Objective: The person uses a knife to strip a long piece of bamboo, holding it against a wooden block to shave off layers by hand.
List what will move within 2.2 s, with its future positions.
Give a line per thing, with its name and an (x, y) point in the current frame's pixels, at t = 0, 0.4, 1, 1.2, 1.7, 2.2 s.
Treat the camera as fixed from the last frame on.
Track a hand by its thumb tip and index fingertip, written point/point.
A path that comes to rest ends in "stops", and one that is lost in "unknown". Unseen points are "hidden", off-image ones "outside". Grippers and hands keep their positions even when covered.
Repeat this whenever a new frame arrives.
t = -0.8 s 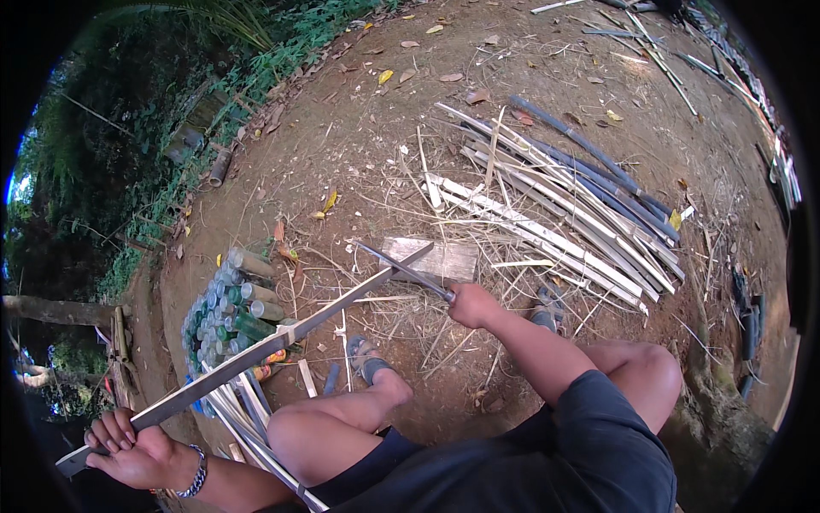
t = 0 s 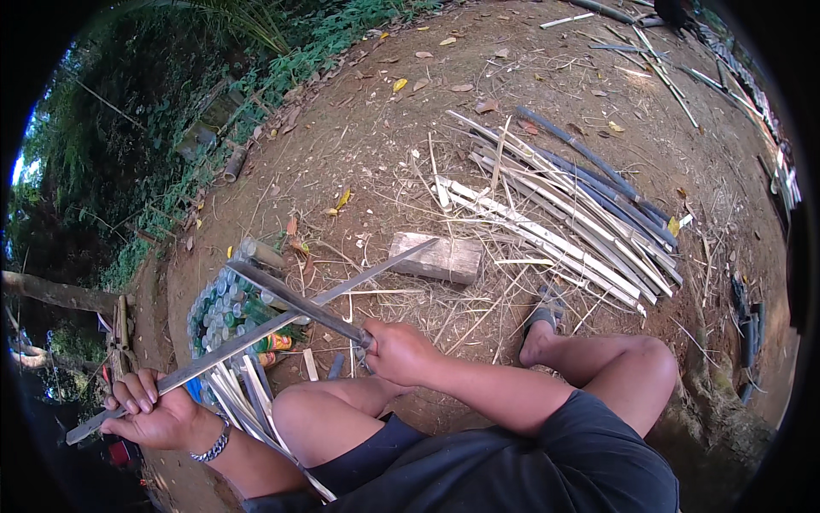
long bamboo strip: (263, 331) (261, 343) (261, 341) (263, 340) (276, 320) (288, 303)
long-bladed knife: (307, 308) (316, 298) (396, 274) (336, 291) (439, 258) (463, 258)
left hand: (105, 425)/(117, 399) (109, 444)/(121, 418) (112, 439)/(126, 415) (109, 437)/(124, 415) (96, 413)/(113, 396) (87, 388)/(110, 379)
right hand: (379, 345)/(382, 336) (379, 350)/(380, 336) (423, 325)/(427, 318) (400, 334)/(403, 325) (449, 300)/(453, 297) (477, 286)/(480, 286)

